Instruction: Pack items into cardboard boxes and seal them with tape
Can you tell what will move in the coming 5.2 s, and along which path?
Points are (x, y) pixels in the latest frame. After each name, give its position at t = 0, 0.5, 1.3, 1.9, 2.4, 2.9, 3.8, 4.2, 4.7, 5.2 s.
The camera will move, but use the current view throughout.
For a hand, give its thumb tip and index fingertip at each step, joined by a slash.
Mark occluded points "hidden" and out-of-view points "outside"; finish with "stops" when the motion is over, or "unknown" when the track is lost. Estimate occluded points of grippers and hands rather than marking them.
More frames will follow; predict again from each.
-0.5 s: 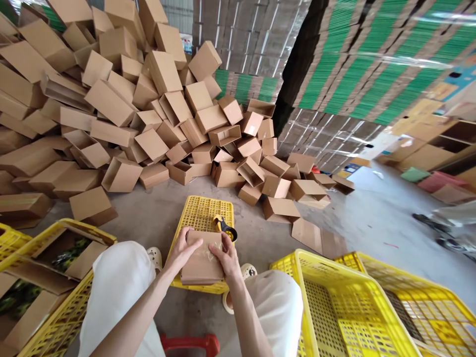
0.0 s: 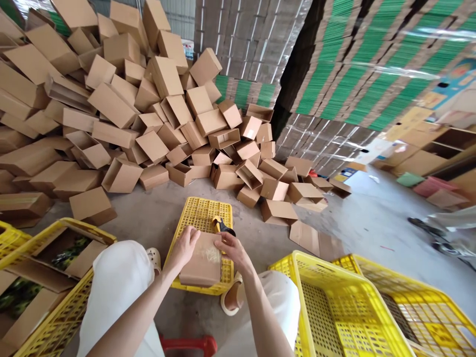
small taped cardboard box: (202, 259) (205, 261) (206, 250) (204, 252) (205, 250) (200, 252) (206, 249) (206, 249) (205, 252) (207, 248)
left hand: (198, 231)/(198, 233) (196, 265)/(183, 244) (205, 245)/(199, 222) (204, 224)/(203, 227) (198, 221)/(203, 226) (200, 221)/(204, 225) (199, 247)/(201, 233) (203, 250)/(200, 233) (198, 250)/(200, 236) (205, 241)/(203, 227)
right hand: (215, 240)/(215, 237) (221, 243)/(225, 244) (213, 240)/(220, 223) (214, 232)/(211, 225) (201, 258)/(198, 242) (205, 242)/(203, 228) (214, 256)/(216, 244) (211, 252)/(228, 242) (218, 257)/(226, 243) (216, 241)/(225, 222)

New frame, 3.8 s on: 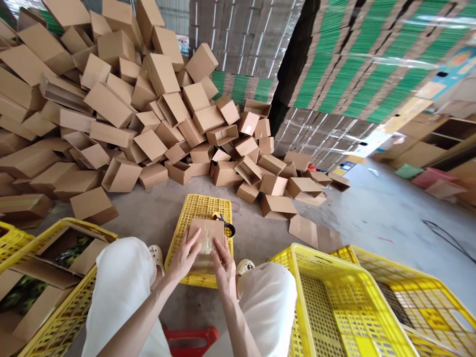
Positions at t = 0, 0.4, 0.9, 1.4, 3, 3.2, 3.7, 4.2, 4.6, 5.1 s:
small taped cardboard box: (205, 243) (205, 244) (204, 246) (206, 242) (199, 262) (200, 252) (200, 249) stops
left hand: (198, 242)/(199, 228) (202, 244)/(199, 228) (197, 244)/(199, 231) (204, 236)/(202, 223) (191, 225)/(191, 232) (197, 232)/(190, 224) (199, 228)/(202, 218) (199, 234)/(204, 224) (198, 274)/(205, 258) (195, 253)/(202, 240)
right hand: (212, 250)/(214, 239) (209, 246)/(227, 236) (217, 251)/(224, 237) (214, 236)/(223, 217) (214, 229)/(216, 240) (209, 233)/(211, 225) (205, 235)/(201, 225) (200, 279)/(199, 264) (205, 236)/(201, 227) (204, 242)/(199, 231)

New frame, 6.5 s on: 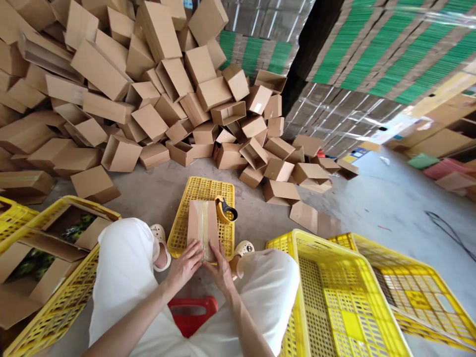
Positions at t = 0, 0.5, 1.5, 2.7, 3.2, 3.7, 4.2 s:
small taped cardboard box: (203, 232) (203, 231) (204, 222) (205, 218) stops
left hand: (198, 260)/(206, 252) (194, 259)/(196, 240) (207, 204)/(210, 193) (205, 213)/(210, 194) (204, 228)/(210, 195) (207, 197)/(208, 199) (200, 189)/(205, 196)
right hand: (204, 260)/(210, 242) (207, 259)/(215, 239) (210, 214)/(206, 200) (212, 213)/(218, 196) (211, 217)/(217, 198) (215, 203)/(216, 198) (206, 214)/(213, 197)

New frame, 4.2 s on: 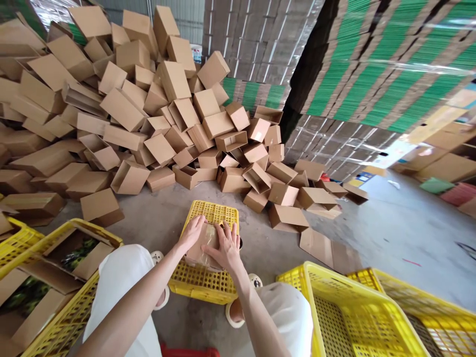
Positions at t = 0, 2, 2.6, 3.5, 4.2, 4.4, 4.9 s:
small taped cardboard box: (205, 247) (210, 269) (206, 253) (204, 264) stops
left hand: (202, 216)/(207, 223) (194, 235)/(198, 231) (200, 237)/(196, 221) (189, 263)/(194, 250) (194, 267)/(199, 254) (190, 265)/(194, 253) (192, 272)/(198, 258)
right hand: (207, 243)/(215, 224) (217, 246)/(220, 231) (209, 301)/(218, 284) (220, 274)/(220, 259) (212, 275)/(213, 259) (224, 274)/(226, 260) (220, 285)/(220, 269)

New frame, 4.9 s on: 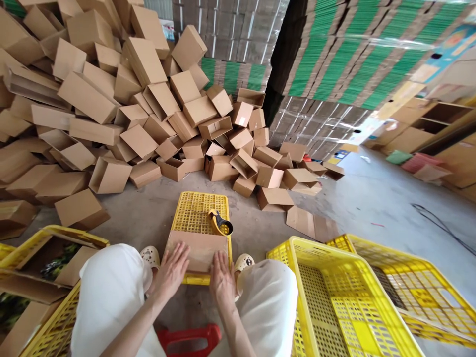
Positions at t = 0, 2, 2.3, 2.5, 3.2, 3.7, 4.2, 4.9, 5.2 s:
small taped cardboard box: (196, 253) (203, 253) (208, 253) (202, 257) stops
left hand: (186, 260)/(190, 246) (181, 251)/(178, 239) (196, 250)/(196, 237) (191, 241)/(192, 228) (200, 236)/(195, 235) (203, 233)/(198, 235) stops
right hand: (213, 268)/(213, 253) (218, 257)/(224, 236) (194, 266)/(192, 247) (199, 261)/(207, 238) (214, 233)/(211, 230) (216, 236)/(217, 243) (217, 240)/(212, 236) (212, 236)/(212, 233) (214, 257)/(218, 232)

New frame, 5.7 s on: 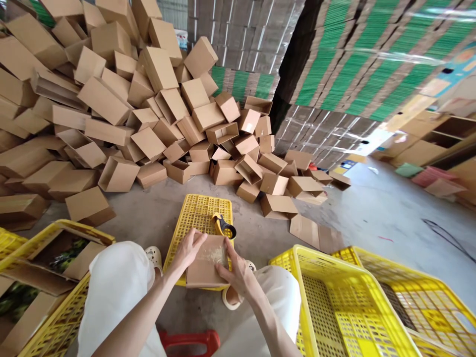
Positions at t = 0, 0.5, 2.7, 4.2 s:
left hand: (205, 233)/(202, 237) (205, 234)/(202, 235) (180, 250)/(170, 245) (188, 263)/(184, 245)
right hand: (220, 265)/(223, 236) (214, 266)/(222, 243) (228, 258)/(225, 255) (219, 262)/(223, 248)

